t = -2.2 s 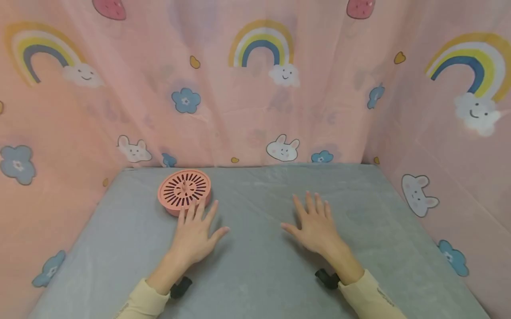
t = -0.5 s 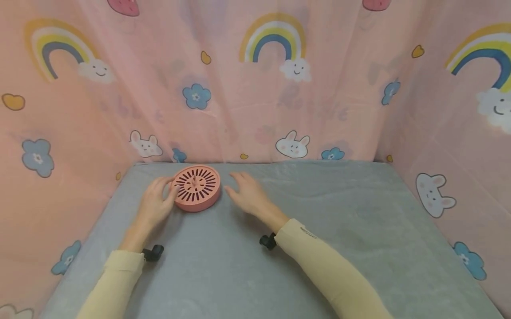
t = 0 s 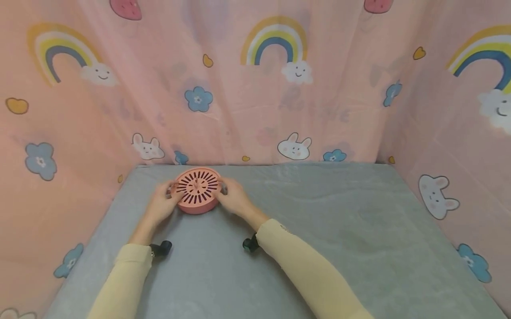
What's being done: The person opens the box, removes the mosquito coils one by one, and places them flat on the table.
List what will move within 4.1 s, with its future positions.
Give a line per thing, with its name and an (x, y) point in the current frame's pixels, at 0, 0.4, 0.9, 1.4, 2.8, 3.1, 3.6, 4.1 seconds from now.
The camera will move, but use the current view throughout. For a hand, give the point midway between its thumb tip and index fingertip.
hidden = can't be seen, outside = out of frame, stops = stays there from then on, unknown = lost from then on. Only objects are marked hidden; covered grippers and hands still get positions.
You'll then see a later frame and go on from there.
round pink box base: (198, 193) (197, 193) (200, 190) (216, 186) (265, 191) (268, 195) stops
pink slotted lid: (197, 187) (197, 187) (199, 184) (215, 180) (265, 184) (267, 189) stops
left hand: (189, 186) (189, 186) (191, 184) (207, 180) (257, 185) (260, 190) stops
right hand: (223, 184) (221, 185) (223, 184) (240, 179) (292, 183) (293, 187) (293, 188) (291, 178)

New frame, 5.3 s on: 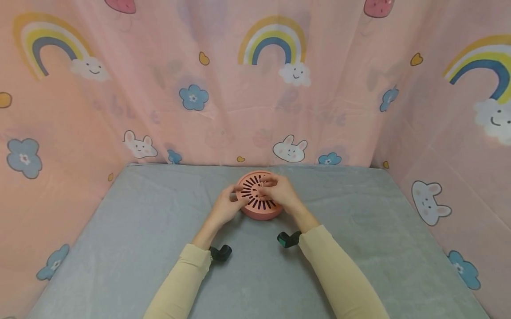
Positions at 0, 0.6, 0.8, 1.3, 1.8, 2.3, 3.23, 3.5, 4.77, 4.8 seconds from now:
pink slotted lid: (260, 191) (264, 188) (270, 189) (295, 183) (306, 177) (301, 182) stops
right hand: (266, 183) (270, 180) (276, 180) (300, 175) (312, 168) (306, 174) (300, 170) (291, 170) (263, 181) (263, 181)

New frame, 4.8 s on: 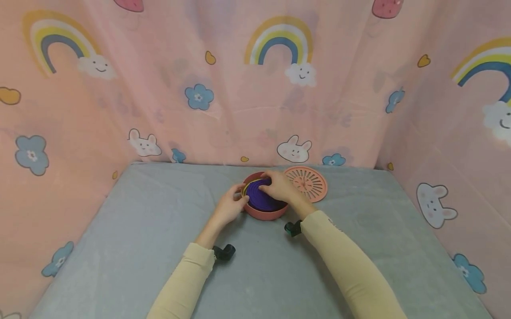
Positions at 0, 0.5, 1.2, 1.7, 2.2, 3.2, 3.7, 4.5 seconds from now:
purple mosquito coil: (265, 194) (265, 195) (265, 196) (265, 196) (265, 197) (266, 195) (265, 194) (294, 187)
right hand: (267, 181) (268, 184) (269, 186) (269, 187) (270, 186) (270, 183) (277, 181) (310, 175)

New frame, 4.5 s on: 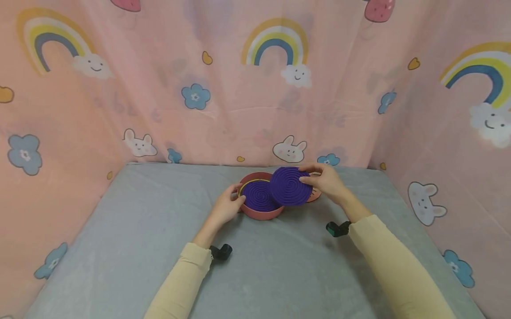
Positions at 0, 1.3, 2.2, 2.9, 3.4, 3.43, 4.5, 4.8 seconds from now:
purple mosquito coil: (291, 186) (342, 187) (341, 193) stops
right hand: (306, 174) (360, 179) (363, 180) (329, 168) (298, 171) (296, 172) (265, 181) (265, 183)

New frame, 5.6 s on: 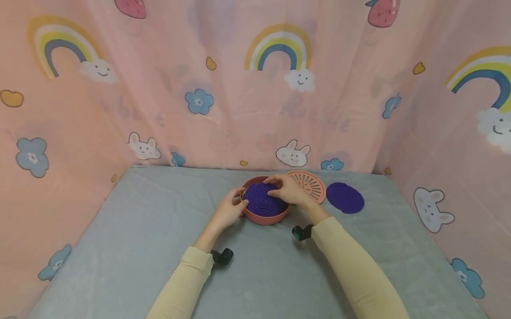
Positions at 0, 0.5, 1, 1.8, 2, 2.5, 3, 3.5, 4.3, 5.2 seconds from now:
purple mosquito coil: (265, 199) (266, 196) (288, 189) (341, 193) (352, 195) (380, 206) (387, 214) (386, 217) stops
right hand: (273, 187) (280, 182) (304, 176) (358, 181) (371, 184) (398, 197) (407, 205) (405, 208) (373, 188) (310, 182)

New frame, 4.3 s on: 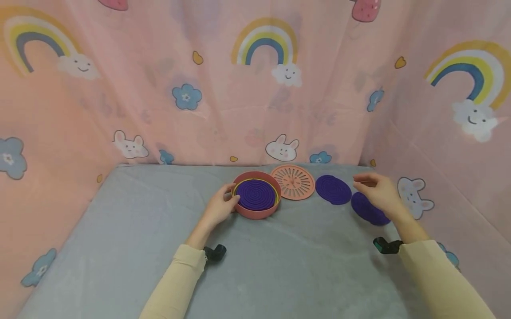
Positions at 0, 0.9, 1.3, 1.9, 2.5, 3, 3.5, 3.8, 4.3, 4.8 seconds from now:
purple mosquito coil: (255, 195) (255, 195) (255, 195) (255, 195) (255, 195) (255, 196) (256, 196) (256, 195) (254, 193) (268, 189)
right hand: (359, 180) (299, 175) (279, 176) (262, 178) (257, 182) (258, 185) (258, 182) (260, 182) (266, 179) (281, 176)

